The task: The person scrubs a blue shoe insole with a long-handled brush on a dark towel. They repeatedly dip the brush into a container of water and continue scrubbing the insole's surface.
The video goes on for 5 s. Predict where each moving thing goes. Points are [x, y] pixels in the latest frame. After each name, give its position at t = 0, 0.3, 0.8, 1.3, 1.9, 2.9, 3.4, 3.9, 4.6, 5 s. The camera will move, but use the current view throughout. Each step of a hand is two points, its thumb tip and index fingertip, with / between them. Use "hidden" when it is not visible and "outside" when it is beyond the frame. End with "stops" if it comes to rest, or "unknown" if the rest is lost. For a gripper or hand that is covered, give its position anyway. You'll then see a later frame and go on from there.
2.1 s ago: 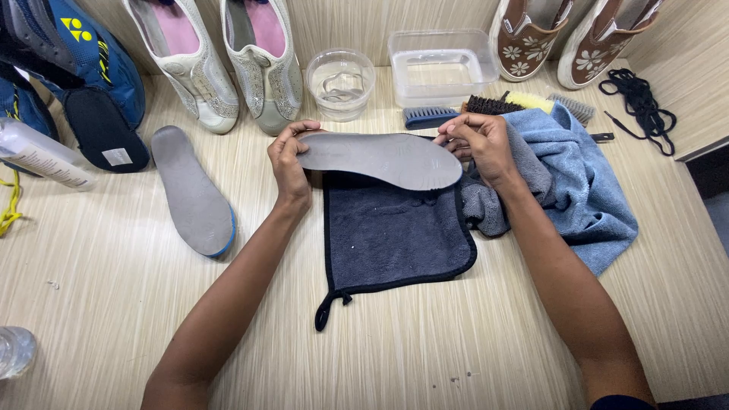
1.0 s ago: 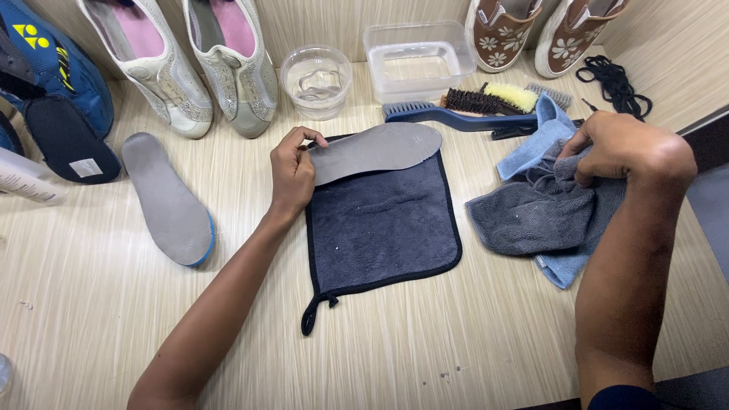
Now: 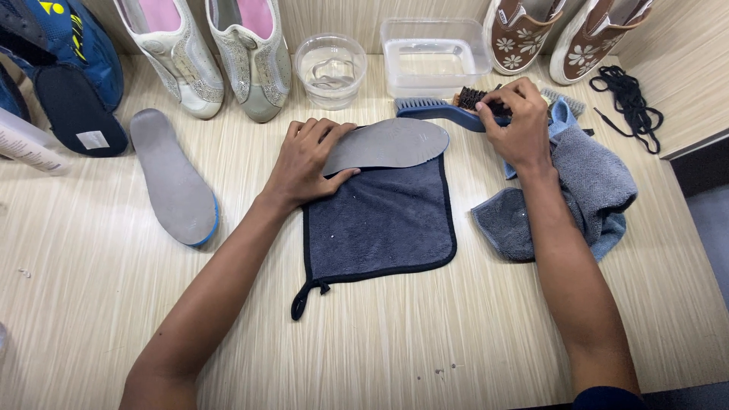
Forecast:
blue insole with gray top: [385, 146] [393, 149] [400, 135] [396, 131] [393, 153] stops
wooden brush with dark bristles: [472, 99] [473, 99] [481, 105] [479, 105] [488, 107] stops
left hand: [355, 170]/[357, 124] [362, 175]/[360, 132] [366, 161]/[370, 148] [357, 141]/[357, 136] [374, 184]/[371, 134] [362, 170]/[361, 141] stops
right hand: [481, 100]/[484, 101] [475, 106]/[479, 85] [475, 102]/[477, 92] [479, 100]/[479, 93] [447, 120]/[453, 115] [468, 128]/[469, 111] [509, 137]/[501, 135] [545, 144]/[539, 119] [522, 141]/[526, 132] [527, 108]/[547, 81]

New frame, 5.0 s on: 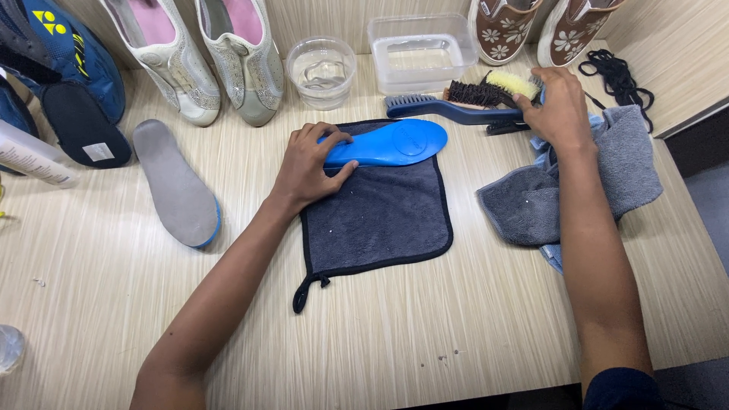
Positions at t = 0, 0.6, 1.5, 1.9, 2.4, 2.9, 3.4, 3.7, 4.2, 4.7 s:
long-handled blue brush: [462, 115] [462, 115] [462, 115] [462, 115] [463, 112] [465, 101] [446, 75] [465, 36] [463, 49] [462, 47]
yellow-bristled brush: [510, 87] [505, 87] [522, 63] [513, 75] [493, 88] stops
left hand: [357, 163]/[352, 141] [371, 181]/[370, 138] [370, 185]/[362, 151] [368, 176]/[360, 146] [368, 177]/[360, 147] [368, 177]/[361, 148] [367, 176]/[370, 149] [366, 175]/[371, 146] [367, 176]/[368, 146] [363, 170]/[368, 141]
right hand: [516, 96]/[533, 69] [510, 99]/[518, 85] [526, 52]/[543, 26] [516, 68]/[542, 62] [528, 137]/[523, 110] [515, 101]/[516, 98] [495, 79]/[514, 84] [508, 48]/[511, 69] [498, 58]/[500, 75] [506, 57]/[511, 76]

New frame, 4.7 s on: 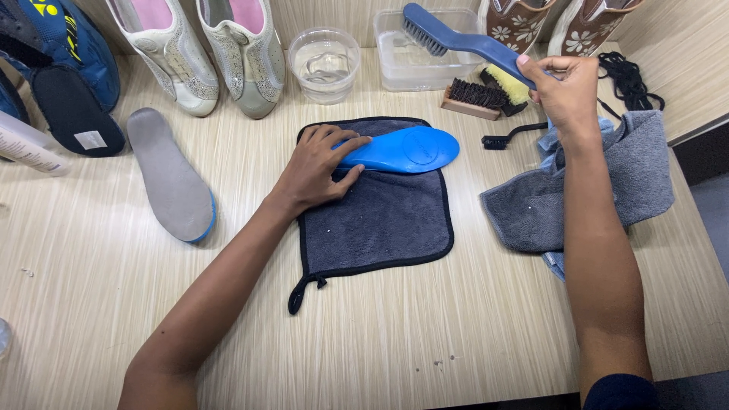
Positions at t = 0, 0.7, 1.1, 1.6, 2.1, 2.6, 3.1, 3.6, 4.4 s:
blue insole with gray top: [396, 151] [388, 144] [382, 134] [376, 145] [386, 164] [383, 164] [398, 165] [396, 170] [379, 149]
long-handled blue brush: [478, 46] [489, 34] [482, 50] [463, 101] [410, 130] [426, 127] [437, 118] [431, 127] [411, 118]
left hand: [364, 168]/[370, 138] [361, 167]/[361, 135] [360, 158]/[342, 130] [358, 169]/[350, 136] [365, 184]/[359, 142] [362, 195]/[354, 121] [375, 196]/[358, 120] [377, 198]/[352, 113] [345, 170]/[324, 108]
right hand: [517, 56]/[521, 77] [522, 50]/[525, 59] [543, 57]/[536, 54] [516, 83]/[516, 78] [426, 112]/[430, 109] [452, 111]/[440, 111] [406, 128]/[420, 118] [387, 143]/[401, 146] [372, 123]/[379, 136]

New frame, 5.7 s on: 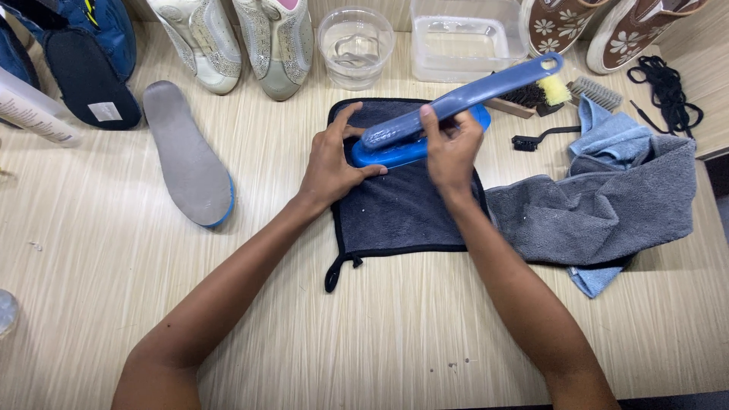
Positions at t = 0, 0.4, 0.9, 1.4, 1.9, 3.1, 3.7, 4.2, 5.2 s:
blue insole with gray top: [412, 148] [406, 152] [411, 145] [413, 141] [409, 136] [394, 146] [387, 148] [387, 147] [380, 138]
long-handled blue brush: [460, 100] [443, 108] [473, 107] [505, 110] [489, 113] [492, 108] [484, 111] [510, 109] [506, 109]
left hand: [385, 173]/[360, 102] [386, 175]/[364, 104] [383, 177]/[360, 104] [383, 176]/[365, 111] [373, 179]/[375, 130] [374, 169]/[364, 134] [359, 167]/[368, 123] [366, 167]/[352, 132] [370, 158]/[343, 128]
right hand: [424, 103]/[423, 115] [397, 119]/[401, 131] [434, 111]/[434, 128] [463, 111]/[458, 124] [443, 115]/[446, 129] [455, 114]/[475, 109] [441, 124]/[465, 110] [470, 111]/[494, 105] [473, 114]/[489, 111]

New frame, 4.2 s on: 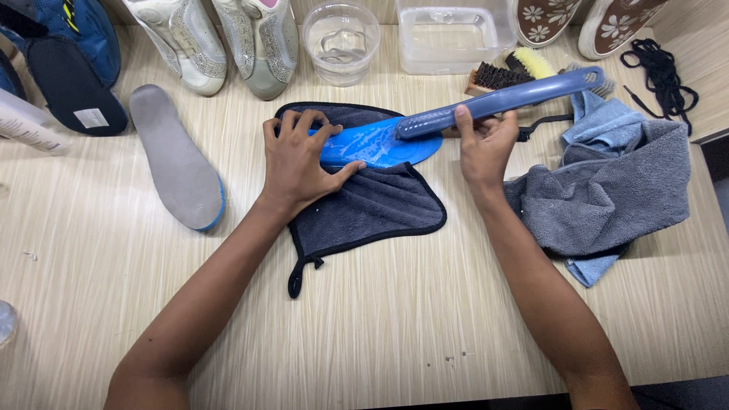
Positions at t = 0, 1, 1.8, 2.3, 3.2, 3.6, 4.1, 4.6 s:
blue insole with gray top: [376, 143] [369, 134] [365, 133] [372, 120] [382, 124] [395, 131] [404, 127] [405, 126]
long-handled blue brush: [499, 100] [495, 100] [474, 95] [489, 97] [445, 121] [494, 69] [517, 15] [512, 13]
left hand: [356, 165]/[340, 130] [359, 155]/[331, 126] [357, 158]/[336, 114] [351, 144]/[336, 112] [365, 157]/[357, 109] [374, 167]/[365, 112] [384, 158]/[367, 106] [383, 158]/[369, 110]
right hand: [458, 104]/[483, 97] [462, 107]/[478, 103] [428, 107]/[450, 102] [456, 92]/[470, 93] [418, 134]/[430, 128] [504, 64]/[491, 72] [489, 1]/[488, 4] [495, 3]/[487, 14]

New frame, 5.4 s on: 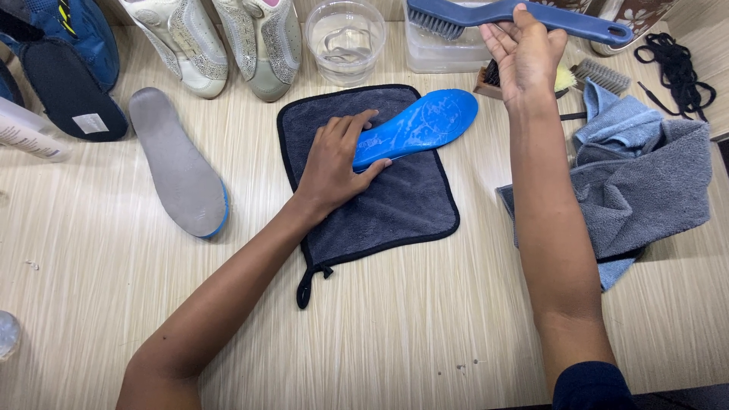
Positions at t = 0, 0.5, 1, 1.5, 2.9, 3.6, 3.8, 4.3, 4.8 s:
long-handled blue brush: [519, 14] [533, 13] [535, 13] [543, 11] [528, 8] [528, 13] [529, 12] [538, 9] [547, 9]
left hand: [392, 161]/[376, 114] [392, 161]/[376, 114] [392, 161]/[376, 114] [392, 160]/[376, 113] [392, 161]/[377, 113] [392, 161]/[378, 112] [392, 161]/[378, 113] [404, 158]/[387, 105] [433, 80]/[405, 44]
right hand: [520, 7]/[532, 18] [527, 7]/[528, 9] [530, 6]/[535, 5] [536, 7]/[549, 4] [547, 2]/[559, 11] [547, 4]/[558, 17] [547, 5]/[558, 17] [558, 0]/[565, 11] outside/[570, 10]

